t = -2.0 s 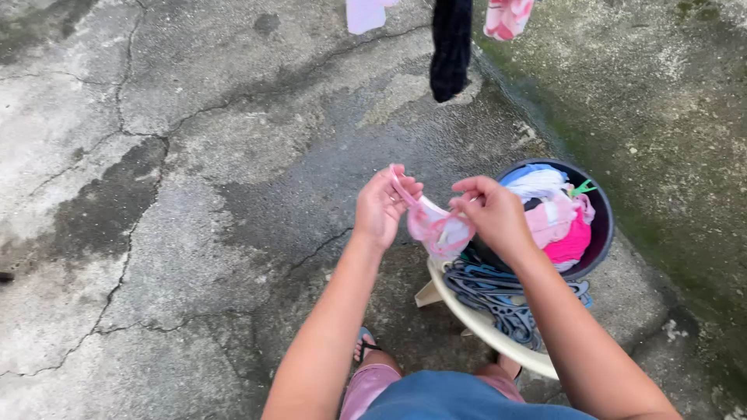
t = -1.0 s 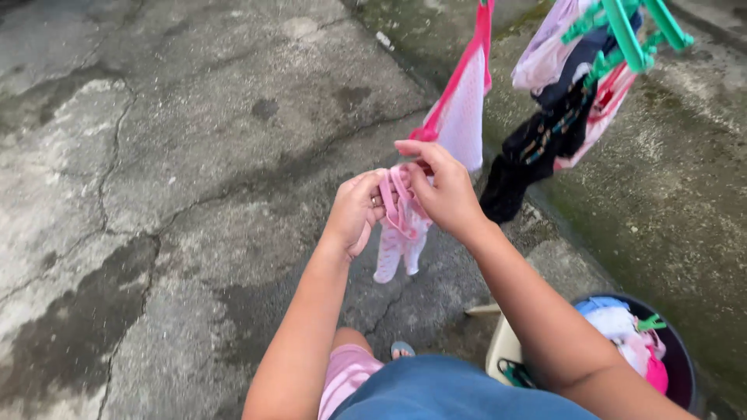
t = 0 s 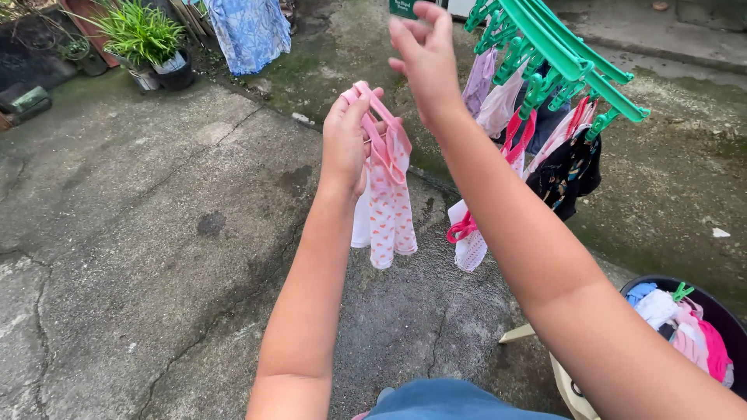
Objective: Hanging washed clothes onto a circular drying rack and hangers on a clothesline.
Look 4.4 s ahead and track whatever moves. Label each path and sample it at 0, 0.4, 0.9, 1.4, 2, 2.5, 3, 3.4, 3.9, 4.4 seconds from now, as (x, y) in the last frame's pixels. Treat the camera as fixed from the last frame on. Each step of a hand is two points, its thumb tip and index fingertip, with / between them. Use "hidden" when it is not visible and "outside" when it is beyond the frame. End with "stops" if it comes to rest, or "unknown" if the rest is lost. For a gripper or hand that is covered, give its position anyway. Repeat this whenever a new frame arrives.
pink-trimmed camisole with orange print: (386, 187) (383, 131) (425, 148) (454, 198) (428, 195) (442, 163) (481, 136) stops
dusty pink underwear: (690, 344) (690, 344) (690, 344) (690, 344) (690, 344) (690, 344) (690, 344) (711, 378) (689, 379) (716, 384)
green circular clip drying rack: (543, 44) (514, 21) (526, 37) (550, 97) (565, 135) hidden hidden hidden hidden hidden
left hand: (361, 97)/(371, 85) (361, 42)/(374, 20) (449, 17)/(448, 22) (480, 115)/(479, 110) (486, 154)/(476, 124) (487, 176)/(458, 138) (647, 371)/(684, 356) (675, 394)/(682, 380) (696, 364)/(695, 378) outside
right hand: (394, 32)/(410, 11) outside (457, 38)/(454, 39) (479, 126)/(478, 100) (520, 110)/(515, 113) (523, 176)/(536, 143) (657, 357)/(648, 348) (698, 398)/(705, 388) (723, 407)/(712, 398) outside

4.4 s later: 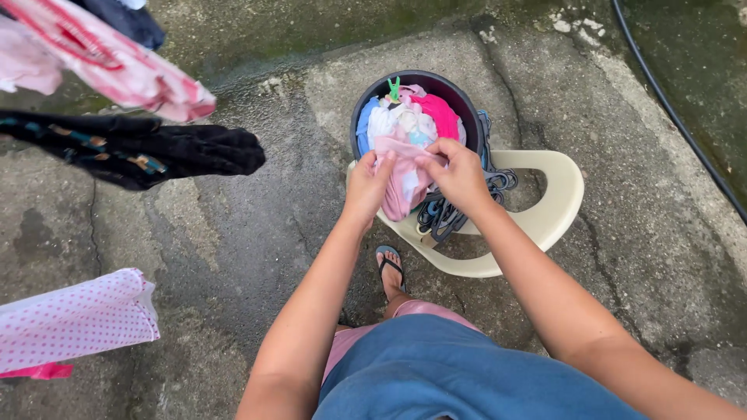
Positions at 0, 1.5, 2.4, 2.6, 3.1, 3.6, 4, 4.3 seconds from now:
dusty pink underwear: (403, 178) (72, 366) outside outside (18, 178) (92, 109) (91, 96) (93, 106)
left hand: (397, 158)/(400, 152) outside outside outside outside outside outside outside
right hand: (418, 164)/(426, 157) (25, 401)/(26, 372) outside outside outside outside outside outside

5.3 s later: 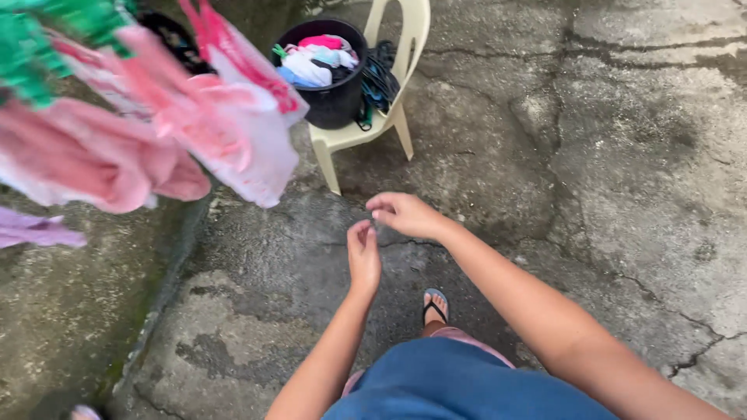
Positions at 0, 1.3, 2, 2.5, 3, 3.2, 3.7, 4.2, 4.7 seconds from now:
blue cartoon-print shorts: (316, 42) (316, 42) (316, 42) (303, 42) outside outside (328, 9) (288, 129) (258, 218)
left hand: (372, 234)/(368, 226) (340, 67)/(329, 69) (323, 85)/(329, 94) (310, 54)/(308, 63) outside outside (305, 46)/(281, 62) (298, 193)/(295, 179) (257, 240)/(207, 263)
right hand: (376, 216)/(370, 207) (346, 53)/(343, 53) (329, 61)/(325, 67) (324, 27)/(318, 35) outside outside outside (286, 87)/(278, 88) (261, 180)/(220, 202)

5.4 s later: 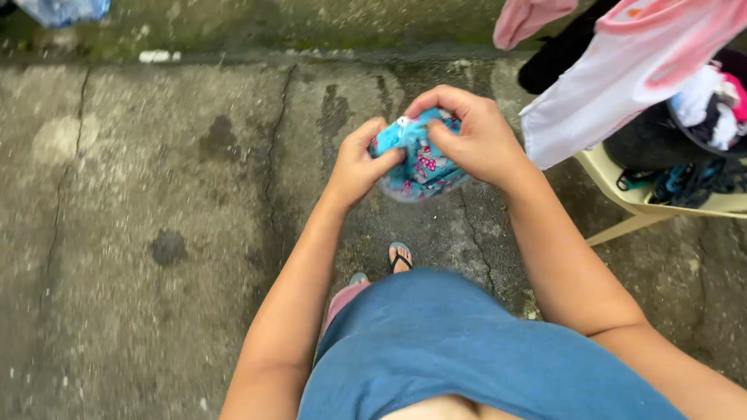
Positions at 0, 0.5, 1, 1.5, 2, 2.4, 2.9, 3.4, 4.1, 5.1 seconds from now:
blue cartoon-print shorts: (420, 155) (419, 145) (433, 116) (430, 5) (408, 28) (500, 91) (572, 149) (610, 201) (561, 212) hidden
left hand: (400, 154)/(392, 143) (377, 97)/(394, 95) (372, 70)/(402, 49) outside outside outside outside outside (727, 117)/outside (631, 353)/(644, 340)
right hand: (427, 136)/(409, 123) (522, 103)/(521, 81) (497, 75)/(496, 56) outside outside outside outside outside (674, 157)/outside (660, 391)/(667, 380)

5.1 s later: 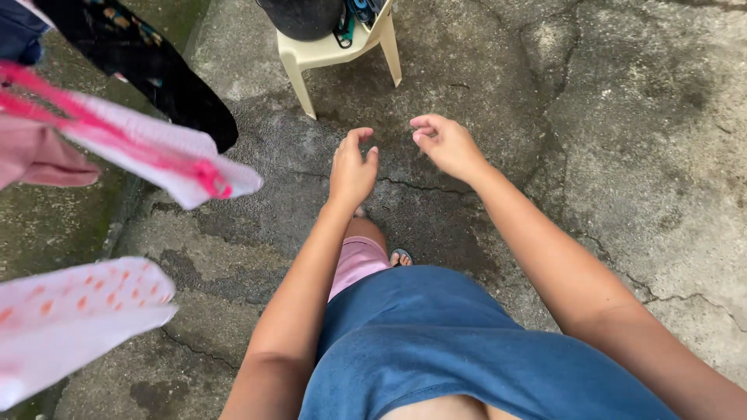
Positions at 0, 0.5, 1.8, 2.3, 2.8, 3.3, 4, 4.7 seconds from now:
black laundry bucket: (301, 16) (301, 16) (301, 16) (301, 16) (301, 16) (301, 16) (301, 16) outside
cream plastic chair: (344, 41) (344, 41) (344, 41) (344, 41) (344, 41) (344, 41) (344, 41) outside
left hand: (373, 149)/(366, 131) outside outside outside outside outside outside outside/(247, 20)
right hand: (415, 137)/(413, 123) outside outside outside outside outside outside outside

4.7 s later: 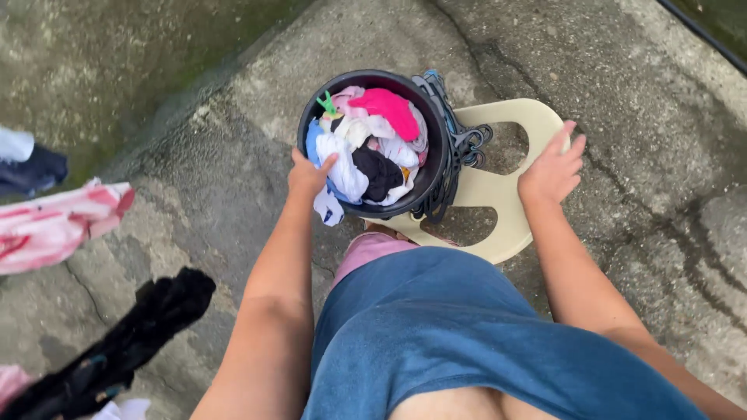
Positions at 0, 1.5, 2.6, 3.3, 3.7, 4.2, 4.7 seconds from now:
white underwear with blue and orange print: (328, 203) (398, 177) (201, 203) (71, 163) (81, 132) (80, 138) outside
black laundry bucket: (371, 144) (413, 103) (403, 81) (403, 81) (403, 81) (403, 81) hidden
cream plastic chair: (481, 187) (226, 78) stops
left hand: (337, 158)/(292, 147) (395, 139)/(350, 148) (219, 227)/(176, 237) (141, 205)/(109, 216) (146, 160)/(116, 194) (145, 128)/(139, 170) outside
right hand: (539, 166)/(562, 119) (498, 86)/(499, 58) (233, 176)/(185, 177) (43, 113)/(41, 92) (35, 79)/(20, 60) (30, 87)/(22, 85) outside

